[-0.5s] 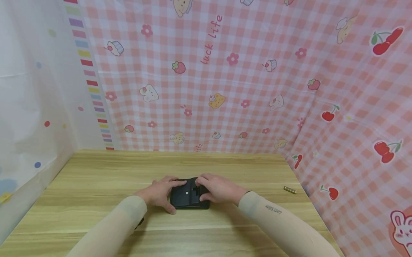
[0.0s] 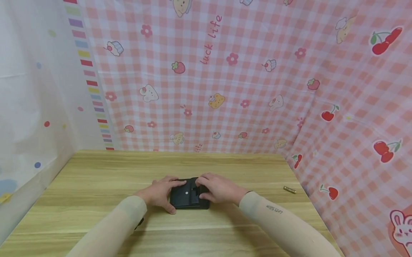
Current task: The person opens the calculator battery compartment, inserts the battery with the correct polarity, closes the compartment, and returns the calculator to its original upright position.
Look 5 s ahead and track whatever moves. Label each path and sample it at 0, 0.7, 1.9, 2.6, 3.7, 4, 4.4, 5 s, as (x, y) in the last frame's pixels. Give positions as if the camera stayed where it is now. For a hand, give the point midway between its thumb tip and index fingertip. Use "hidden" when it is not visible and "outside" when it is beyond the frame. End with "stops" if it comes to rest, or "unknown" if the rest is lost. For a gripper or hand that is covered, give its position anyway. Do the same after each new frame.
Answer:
small black battery cover: (198, 189) (198, 189) (205, 185) (212, 180) (230, 167) (237, 164) (244, 162) (248, 163)
right hand: (197, 189) (198, 188) (204, 183) (210, 179) (225, 167) (231, 164) (238, 161) (242, 161)

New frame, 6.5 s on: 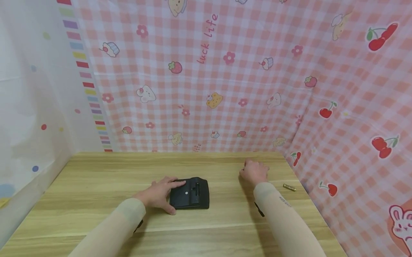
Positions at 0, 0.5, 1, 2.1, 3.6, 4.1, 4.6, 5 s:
right hand: (241, 168) (240, 169) (240, 170) (240, 168) (266, 167) (279, 168) (285, 176) (284, 182)

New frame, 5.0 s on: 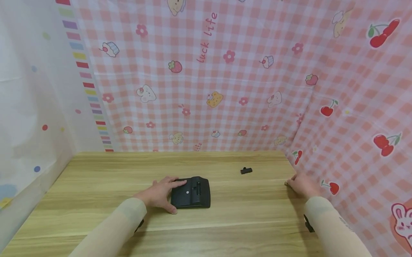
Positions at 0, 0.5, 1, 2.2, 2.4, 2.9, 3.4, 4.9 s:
gold cylindrical battery: (287, 185) (289, 184) (290, 182) (286, 168) (283, 163) (265, 160) (248, 156) (209, 174)
right hand: (285, 181) (285, 183) (287, 182) (278, 166) (274, 162) (262, 155) (248, 154) (210, 171)

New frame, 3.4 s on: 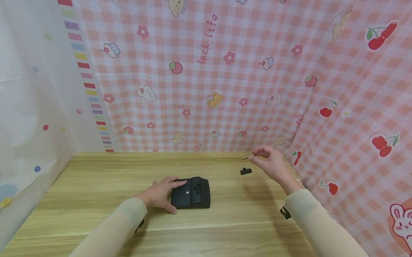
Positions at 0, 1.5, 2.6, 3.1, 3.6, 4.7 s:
gold cylindrical battery: (248, 156) (209, 174) (202, 185) (200, 188) stops
right hand: (248, 155) (210, 171) (202, 182) (199, 183) (197, 181) (198, 185)

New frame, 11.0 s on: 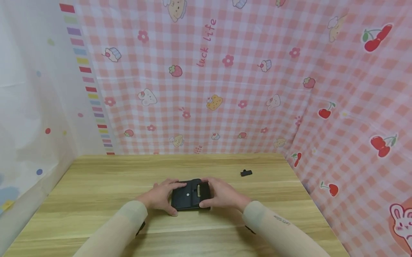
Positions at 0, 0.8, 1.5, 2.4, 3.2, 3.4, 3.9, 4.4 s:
right hand: (200, 189) (218, 183) (241, 181) (245, 170) (242, 168) (242, 168) (240, 168) (238, 166)

